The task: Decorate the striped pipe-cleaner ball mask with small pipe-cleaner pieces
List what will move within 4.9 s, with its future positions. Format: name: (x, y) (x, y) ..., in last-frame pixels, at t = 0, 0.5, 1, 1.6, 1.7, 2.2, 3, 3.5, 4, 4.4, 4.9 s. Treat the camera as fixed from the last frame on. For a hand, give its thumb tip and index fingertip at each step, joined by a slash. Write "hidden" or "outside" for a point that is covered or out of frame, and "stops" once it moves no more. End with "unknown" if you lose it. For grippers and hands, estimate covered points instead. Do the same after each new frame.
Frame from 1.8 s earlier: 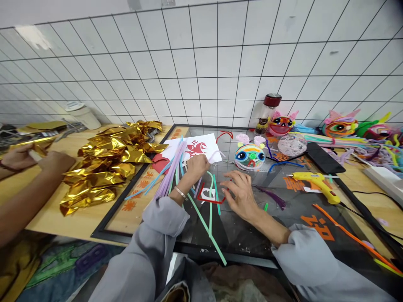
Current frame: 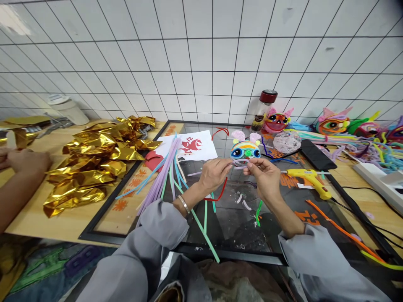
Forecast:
left hand: (231, 166)/(233, 164) (234, 165)/(236, 164) (233, 163)/(234, 167) (234, 167)/(234, 172) (234, 168)/(233, 176) (238, 173)/(239, 176) (234, 163)/(236, 164) (234, 163)/(236, 164) (235, 168)/(236, 160) (234, 165)/(235, 169) (243, 175)/(240, 168)
right hand: (247, 162)/(251, 162) (246, 163)/(250, 164) (247, 164)/(249, 163) (246, 165)/(245, 162) (245, 165)/(244, 162) (251, 165)/(250, 165) (251, 165)/(250, 161) (251, 166)/(248, 163) (247, 170)/(242, 169) (243, 169)/(241, 168) (244, 168)/(245, 171)

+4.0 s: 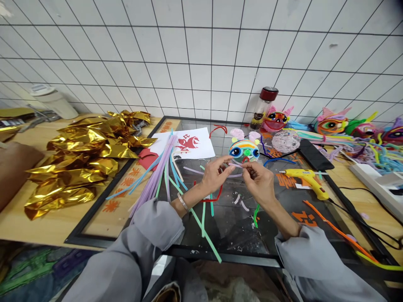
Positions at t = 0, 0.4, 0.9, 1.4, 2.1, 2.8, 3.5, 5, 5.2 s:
long lilac pipe cleaner: (230, 171) (231, 172) (231, 173) (234, 176) (228, 166) (225, 166) (224, 164) (220, 162) (220, 162)
left hand: (233, 167)/(234, 159) (232, 165)/(233, 169) (242, 175)/(238, 168) (240, 178)/(241, 183) (232, 162)/(231, 169) (233, 164)/(236, 165) (230, 161)/(234, 161) (229, 160)/(231, 160) (228, 159)/(231, 159)
right hand: (245, 170)/(241, 169) (242, 169)/(239, 168) (243, 168)/(244, 171) (245, 168)/(246, 164) (250, 163)/(247, 163) (253, 158)/(250, 161) (251, 157)/(245, 156) (247, 152)/(240, 152) (246, 152)/(240, 152)

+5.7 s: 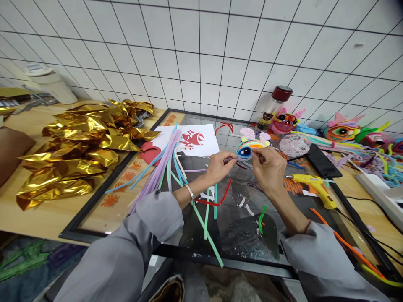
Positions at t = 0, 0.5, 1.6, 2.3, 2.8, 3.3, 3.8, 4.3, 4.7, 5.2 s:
long lilac pipe cleaner: (225, 161) (235, 177) (245, 182) (209, 182) (221, 179) (236, 179) (237, 174) (240, 170) (241, 173) (276, 186)
left hand: (235, 160)/(237, 160) (241, 178)/(241, 180) (220, 174)/(222, 175) (221, 170)/(222, 168) (224, 170)/(230, 169) (250, 192)/(248, 200) (237, 177)/(239, 182) (236, 172)/(238, 175) (237, 176)/(236, 180) (240, 186)/(243, 191)
right hand: (255, 154)/(249, 153) (255, 176)/(249, 174) (277, 181)/(272, 179) (199, 195)/(202, 193) (229, 181)/(222, 185) (263, 176)/(251, 173) (236, 178)/(231, 165) (241, 174)/(240, 177) (243, 172)/(244, 181) (316, 155)/(309, 168)

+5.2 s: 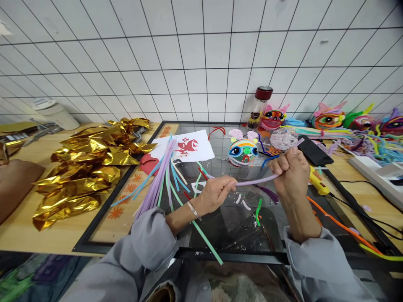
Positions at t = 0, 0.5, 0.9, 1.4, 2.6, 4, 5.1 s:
long lilac pipe cleaner: (264, 179) (276, 201) (275, 202) (278, 191) (264, 181) (236, 205) (258, 185)
left hand: (232, 183)/(237, 188) (245, 169)/(248, 168) (244, 170)/(245, 172) (242, 170)/(241, 173) (247, 169)/(242, 172) (248, 177)/(245, 188) (228, 161)/(225, 153)
right hand: (293, 145)/(291, 158) (252, 169)/(251, 175) (256, 168)/(253, 176) (262, 165)/(258, 167) (254, 169)/(251, 170) (247, 177)/(247, 180) (263, 156)/(261, 162)

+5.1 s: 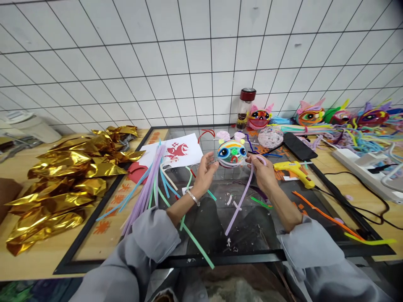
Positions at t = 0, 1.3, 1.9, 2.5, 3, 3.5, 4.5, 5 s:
long lilac pipe cleaner: (248, 185) (248, 188) (250, 197) (253, 209) (252, 206) (254, 201) (256, 189) (256, 190)
left hand: (217, 163)/(214, 155) (219, 166)/(216, 159) (217, 169)/(217, 167) (234, 179)/(230, 185) (233, 178)/(232, 183) (223, 169)/(222, 173) (223, 167)/(225, 170) (224, 167)/(225, 169)
right hand: (250, 156)/(249, 161) (248, 158)/(245, 162) (245, 169)/(241, 171) (234, 177)/(233, 175) (238, 174)/(236, 177) (238, 173)/(234, 174) (245, 166)/(240, 167) (244, 166)/(239, 166)

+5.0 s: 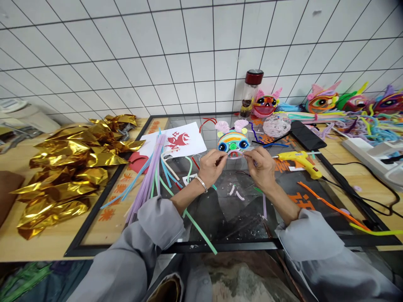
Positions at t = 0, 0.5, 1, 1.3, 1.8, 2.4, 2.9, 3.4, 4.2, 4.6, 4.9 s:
long lilac pipe cleaner: (259, 180) (259, 181) (259, 180) (259, 180) (260, 181) (261, 183) (255, 186) (255, 187) (262, 185) (261, 186) (262, 189)
left hand: (226, 157)/(228, 159) (227, 157)/(228, 158) (227, 157)/(227, 158) (228, 157)/(228, 158) (228, 157)/(228, 157) (227, 159)/(227, 154) (225, 174)/(225, 176) (222, 164)/(222, 170) (231, 180)/(230, 186) (228, 176)/(228, 178) (227, 178)/(228, 181)
right hand: (248, 156)/(242, 156) (246, 157)/(240, 157) (244, 158)/(240, 158) (244, 159)/(240, 159) (244, 159)/(240, 159) (245, 161)/(240, 162) (238, 170)/(234, 172) (235, 171)/(235, 173) (241, 165)/(241, 169) (232, 174)/(228, 177) (233, 174)/(231, 177)

